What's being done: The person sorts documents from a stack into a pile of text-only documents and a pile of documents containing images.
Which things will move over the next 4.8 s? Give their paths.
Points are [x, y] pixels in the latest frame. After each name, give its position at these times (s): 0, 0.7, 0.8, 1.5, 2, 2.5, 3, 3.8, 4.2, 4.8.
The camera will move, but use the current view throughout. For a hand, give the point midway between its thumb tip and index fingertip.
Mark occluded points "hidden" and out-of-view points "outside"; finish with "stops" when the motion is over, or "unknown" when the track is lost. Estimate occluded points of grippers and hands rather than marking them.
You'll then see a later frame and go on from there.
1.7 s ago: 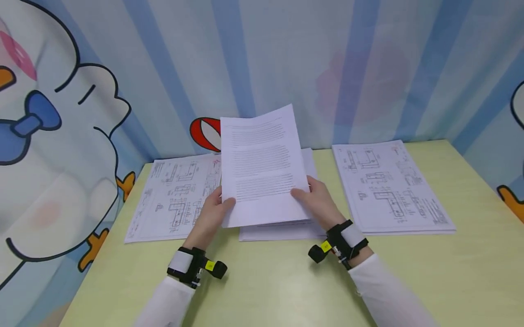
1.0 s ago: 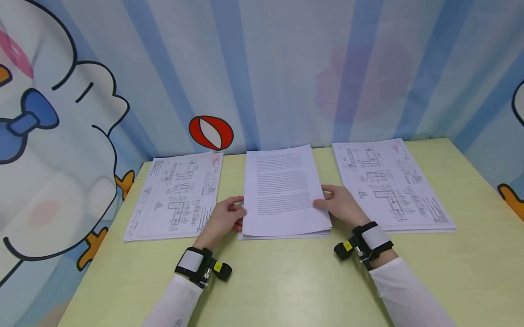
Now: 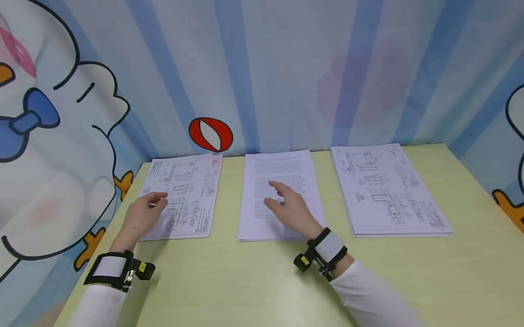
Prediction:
technical drawing sheet: [180, 193] [180, 193] [182, 192] [189, 190] [203, 187] [216, 182] [247, 172] [334, 165] [367, 174] [377, 184]
left hand: [177, 195] [170, 208] [171, 208] [180, 206] [200, 209] [203, 197] [230, 186] [298, 180] [332, 189] [346, 195]
right hand: [266, 189] [215, 202] [212, 202] [226, 194] [216, 192] [227, 191] [264, 180] [357, 168] [386, 175] [400, 185]

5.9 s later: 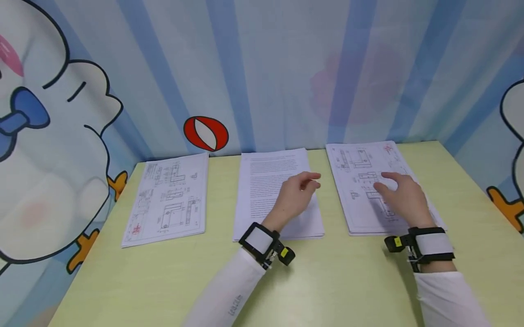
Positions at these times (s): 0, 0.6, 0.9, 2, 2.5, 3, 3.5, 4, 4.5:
technical drawing sheet: [168, 196] [168, 196] [168, 196] [170, 194] [173, 195] [182, 195] [198, 189] [222, 166] [266, 155]
left hand: [314, 178] [236, 178] [207, 186] [161, 211] [162, 212] [169, 212] [183, 207] [201, 186] [247, 179]
right hand: [372, 176] [316, 180] [284, 183] [210, 200] [213, 199] [214, 199] [220, 197] [252, 180] [299, 170]

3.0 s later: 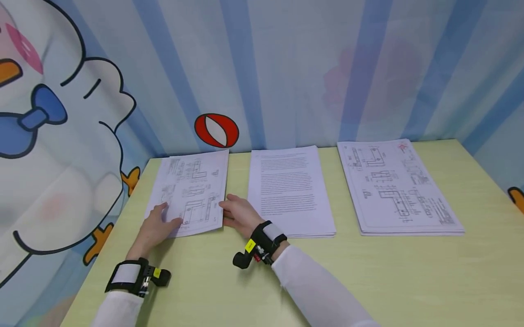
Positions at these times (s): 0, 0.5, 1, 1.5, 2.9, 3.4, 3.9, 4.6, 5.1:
technical drawing sheet: [193, 192] [209, 186] [233, 163] [278, 152] [392, 180] [392, 183] stops
left hand: [180, 208] [194, 203] [211, 183] [257, 177] [352, 203] [357, 210] [296, 174] [192, 178] [170, 193]
right hand: [224, 196] [230, 194] [262, 177] [310, 168] unknown

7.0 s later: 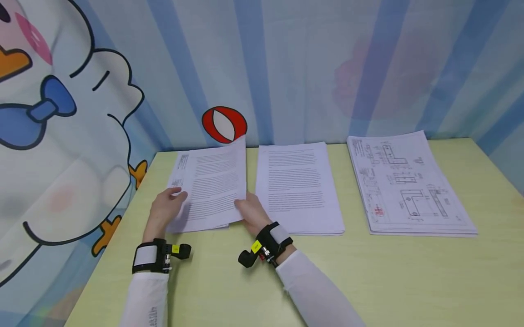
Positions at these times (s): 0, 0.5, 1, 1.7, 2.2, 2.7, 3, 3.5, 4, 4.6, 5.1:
printed text sheet: [210, 185] [223, 166] [261, 149] [299, 177] [297, 187] stops
technical drawing sheet: [178, 177] [178, 177] [178, 177] [178, 177] [178, 177] [178, 177] [178, 177] [178, 177] [178, 177] [205, 185] [205, 186]
left hand: [188, 188] [198, 181] [230, 165] [264, 181] [260, 190] [254, 188] [231, 174] [194, 180] [177, 189] [183, 190] [177, 188]
right hand: [235, 193] [253, 174] [293, 166] [325, 187] [325, 202] [325, 185] [309, 174] [272, 176] [241, 186] [227, 188] [241, 184]

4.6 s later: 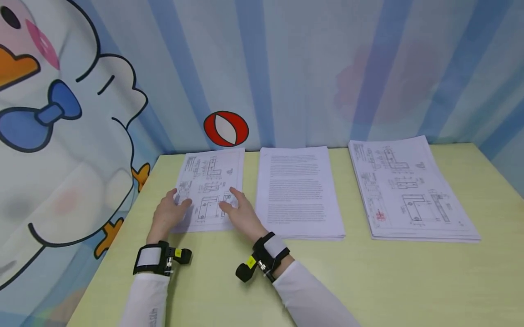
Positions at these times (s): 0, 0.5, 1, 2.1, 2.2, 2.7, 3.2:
technical drawing sheet: [208, 188] [209, 189] [212, 188] [237, 163] [246, 160] [306, 149] [367, 155]
left hand: [185, 192] [179, 191] [189, 192] [215, 177] [221, 175] [275, 175] [338, 193]
right hand: [229, 191] [243, 187] [242, 189] [264, 173] [273, 171] [333, 163] [395, 168]

